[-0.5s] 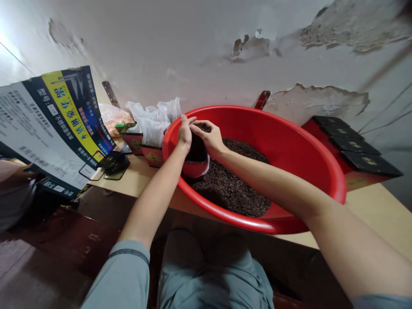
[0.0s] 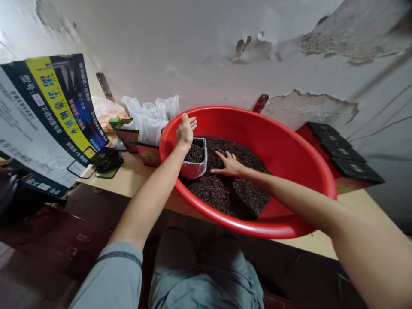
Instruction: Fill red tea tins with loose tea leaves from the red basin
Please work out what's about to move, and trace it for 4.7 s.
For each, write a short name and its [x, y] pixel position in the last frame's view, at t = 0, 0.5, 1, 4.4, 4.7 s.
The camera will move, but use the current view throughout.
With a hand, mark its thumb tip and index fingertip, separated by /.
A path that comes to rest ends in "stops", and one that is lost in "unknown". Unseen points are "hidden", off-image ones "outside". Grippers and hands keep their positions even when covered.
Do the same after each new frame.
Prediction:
clear plastic liner bag: [194, 159] [194, 159] [194, 159] [197, 155] [203, 157]
left hand: [182, 113]/[197, 116] [175, 112]/[193, 115] [180, 115]/[194, 118] [206, 143]/[201, 130] [210, 145]/[197, 125]
right hand: [211, 166]/[216, 149] [216, 145]/[219, 140] [201, 131]/[201, 127] unknown

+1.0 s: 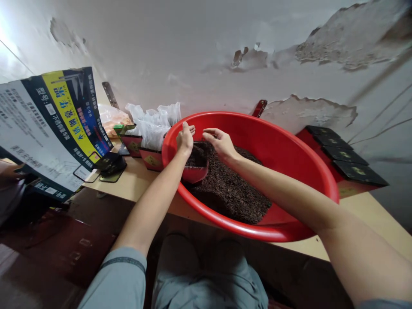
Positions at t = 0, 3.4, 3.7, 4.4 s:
clear plastic liner bag: [195, 164] [198, 160] [204, 161] [205, 162]
left hand: [182, 122]/[195, 124] [207, 148]/[202, 135] [211, 150]/[198, 131] [201, 170]/[213, 135]

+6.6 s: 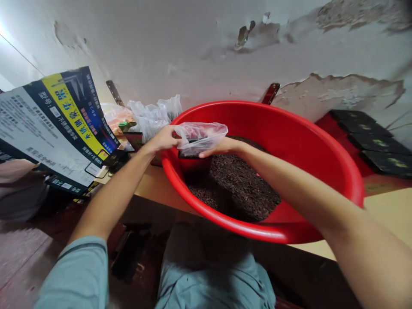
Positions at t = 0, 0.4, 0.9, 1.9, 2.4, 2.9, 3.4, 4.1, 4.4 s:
red tea tin: [196, 162] [196, 162] [197, 161] [263, 193] [243, 182] [226, 173] [227, 177] [227, 180] [223, 179]
clear plastic liner bag: [200, 137] [197, 140] [192, 140] [254, 158] [235, 154] [220, 149] [224, 158] [230, 163] [225, 163]
left hand: [188, 145]/[188, 138] [196, 144]/[196, 144] [192, 160]/[190, 143] [233, 146]/[228, 140] unknown
right hand: [199, 157]/[191, 136] [188, 146]/[187, 142] [191, 142]/[191, 141] [255, 152]/[235, 133] unknown

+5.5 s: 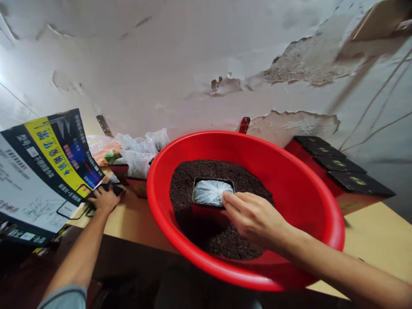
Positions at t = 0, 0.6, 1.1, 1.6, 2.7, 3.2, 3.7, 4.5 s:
red tea tin: [211, 210] [210, 210] [216, 208] [221, 210] [233, 223] [225, 225] [230, 217] [217, 209]
black tin lid: [111, 191] [111, 191] [143, 189] [209, 185] [228, 200] [230, 202] [219, 193] [217, 194]
clear plastic liner bag: [212, 192] [211, 191] [216, 189] [224, 190] hidden hidden hidden hidden
right hand: [224, 208]/[225, 207] [227, 205]/[228, 208] [231, 201]/[234, 206] [231, 197]/[236, 205] unknown

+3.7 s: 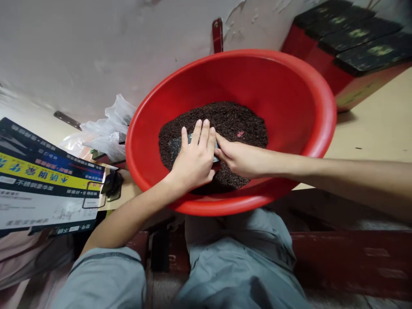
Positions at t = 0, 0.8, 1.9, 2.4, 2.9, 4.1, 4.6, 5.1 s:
red tea tin: [209, 166] [194, 164] outside [391, 108] [390, 104] hidden hidden hidden
black tin lid: [195, 148] [190, 150] outside outside outside hidden hidden hidden
red tea tin: [118, 173] [118, 173] [118, 173] [118, 173] [118, 173] [118, 173] [108, 179] [152, 147]
clear plastic liner bag: hidden hidden hidden hidden hidden [90, 150] [91, 152] [91, 90]
left hand: [216, 166]/[215, 128] [187, 172]/[179, 130] [390, 132]/outside outside/[347, 62] [393, 110]/[348, 66] unknown
right hand: [209, 155]/[203, 137] [209, 171]/[201, 125] outside outside/[408, 92] [411, 106]/[392, 82] [80, 133]/[84, 127] [108, 164]/[112, 165] [148, 141]/[141, 136]

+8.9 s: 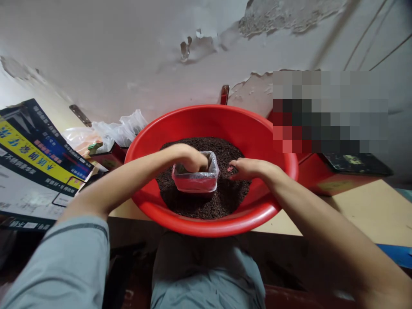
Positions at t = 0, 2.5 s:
right hand: [230, 180]/[229, 173] [207, 155]/[197, 138]

